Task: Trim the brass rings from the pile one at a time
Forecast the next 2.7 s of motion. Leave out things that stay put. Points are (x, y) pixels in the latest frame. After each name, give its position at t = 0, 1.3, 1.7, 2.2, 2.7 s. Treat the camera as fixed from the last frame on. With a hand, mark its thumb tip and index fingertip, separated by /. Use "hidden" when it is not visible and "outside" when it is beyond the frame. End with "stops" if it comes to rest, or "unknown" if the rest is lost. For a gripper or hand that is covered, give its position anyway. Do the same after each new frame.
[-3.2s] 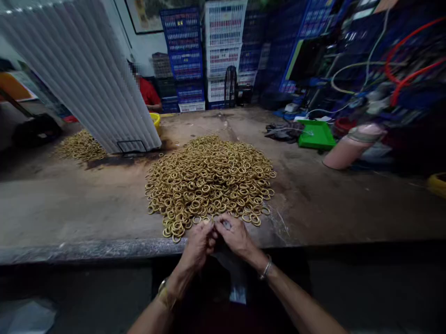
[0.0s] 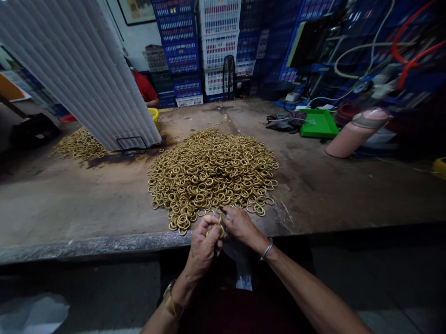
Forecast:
bunch of brass rings: (208, 233) (210, 240) (212, 242) hidden hidden
left hand: (219, 225)/(217, 223) (214, 220)/(215, 215) (214, 217)/(218, 221) (219, 225)/(222, 227) (218, 228)/(218, 234)

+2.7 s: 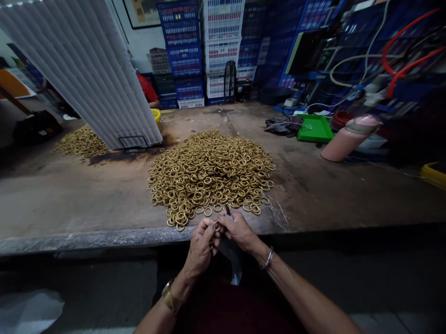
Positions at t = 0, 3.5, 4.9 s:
small trimming knife: (228, 212) (238, 204) (220, 227)
brass ring: hidden (224, 207) (212, 223)
right hand: (218, 216)/(218, 222) (227, 207)/(225, 205) (221, 229)/(217, 232)

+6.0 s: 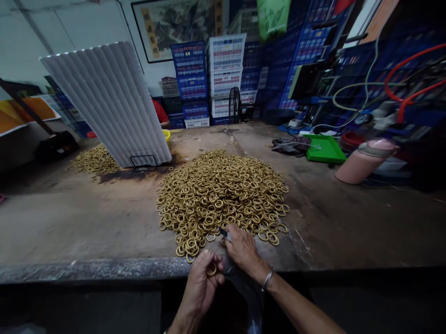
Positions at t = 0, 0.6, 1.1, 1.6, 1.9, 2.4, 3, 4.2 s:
small trimming knife: (225, 234) (235, 236) (233, 239) (236, 240) (226, 255) (220, 237) (216, 233) (230, 251)
bunch of brass rings: (211, 270) hidden hidden hidden hidden (212, 291) (205, 279) hidden
left hand: (213, 249)/(215, 258) (223, 251)/(225, 257) (221, 250)/(224, 261) (218, 251)/(220, 259) (216, 249)/(219, 258) (215, 261)/(218, 271) (209, 253)/(210, 254) (219, 253)/(221, 262)
right hand: (229, 238)/(226, 234) (223, 241)/(224, 245) (221, 243)/(224, 248) (224, 244)/(224, 249) (226, 258)/(222, 264) (220, 239)/(218, 236) (217, 237)/(216, 233) (228, 254)/(227, 258)

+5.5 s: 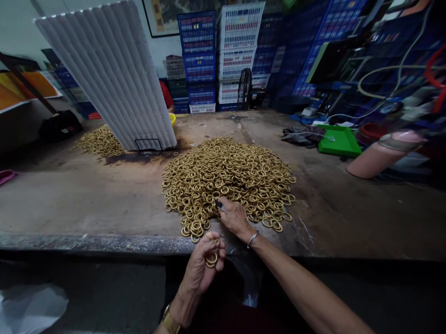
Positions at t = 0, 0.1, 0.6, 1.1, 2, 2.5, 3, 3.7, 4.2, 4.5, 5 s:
small trimming knife: (220, 205) (223, 207) (241, 231) (240, 225) (231, 240) (232, 238) (219, 208) (235, 227) (238, 225) (240, 227) (230, 235)
brass ring: hidden hidden (229, 232) (230, 235) (224, 237) (224, 238) (215, 238) hidden hidden hidden hidden
left hand: (216, 240)/(217, 236) (215, 236)/(218, 238) (228, 229)/(229, 234) (231, 232)/(231, 240) (224, 233)/(224, 241) (224, 238)/(224, 247) (211, 232)/(214, 235) (224, 226)/(225, 227) (228, 229)/(227, 239) (225, 229)/(225, 237) (224, 229)/(223, 237)
right hand: (220, 208)/(217, 203) (222, 209)/(219, 204) (232, 229)/(230, 231) (230, 227)/(232, 233) (232, 243)/(228, 247) (231, 242)/(228, 247) (219, 210)/(217, 204) (228, 225)/(224, 227) (228, 223)/(228, 229) (232, 225)/(230, 230) (230, 237)/(226, 241)

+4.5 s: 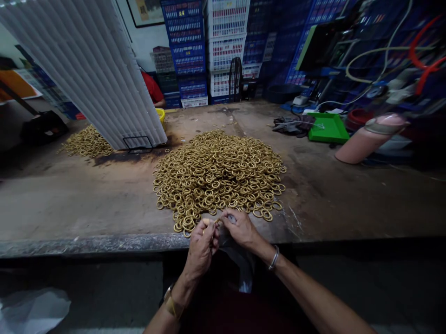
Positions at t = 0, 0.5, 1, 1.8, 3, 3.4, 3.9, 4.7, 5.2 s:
small trimming knife: (231, 219) (222, 227) (216, 202) (224, 208) (221, 226) (220, 217) (207, 204) (212, 204) (213, 205)
brass ring: hidden hidden hidden hidden (213, 220) (213, 223) (210, 229) hidden hidden
left hand: (214, 223)/(215, 230) (213, 223)/(213, 230) (204, 221)/(207, 228) (205, 216)/(207, 215) (215, 220)/(216, 227) (212, 223)/(215, 229) (205, 222)/(208, 222) (204, 221)/(205, 220) (205, 221)/(205, 224)
right hand: (223, 218)/(221, 223) (222, 229)/(217, 234) (216, 204)/(214, 198) (219, 209)/(217, 207) (222, 228)/(218, 230) (224, 220)/(220, 219) (212, 207)/(205, 199) (216, 208)/(210, 204) (211, 208)/(210, 204)

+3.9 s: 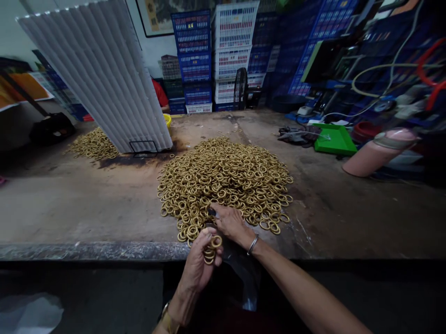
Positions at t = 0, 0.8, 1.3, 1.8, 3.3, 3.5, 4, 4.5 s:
small trimming knife: (213, 212) (217, 214) (218, 215) (227, 220) (228, 238) (227, 239) (229, 222) (218, 215)
brass ring: hidden hidden hidden (219, 228) (220, 236) (220, 237) (243, 275) hidden
left hand: (211, 233)/(214, 233) (210, 231)/(211, 231) (212, 232)/(211, 235) (211, 230)/(209, 225) (220, 234)/(221, 243) (222, 235)/(221, 243) (242, 275)/(240, 286) (233, 291)/(229, 295)
right hand: (218, 217)/(210, 207) (222, 218)/(215, 213) (217, 217)/(215, 214) (221, 221)/(220, 224) (229, 239)/(226, 243) (229, 243)/(225, 245) (229, 224)/(225, 221) (220, 219)/(216, 213)

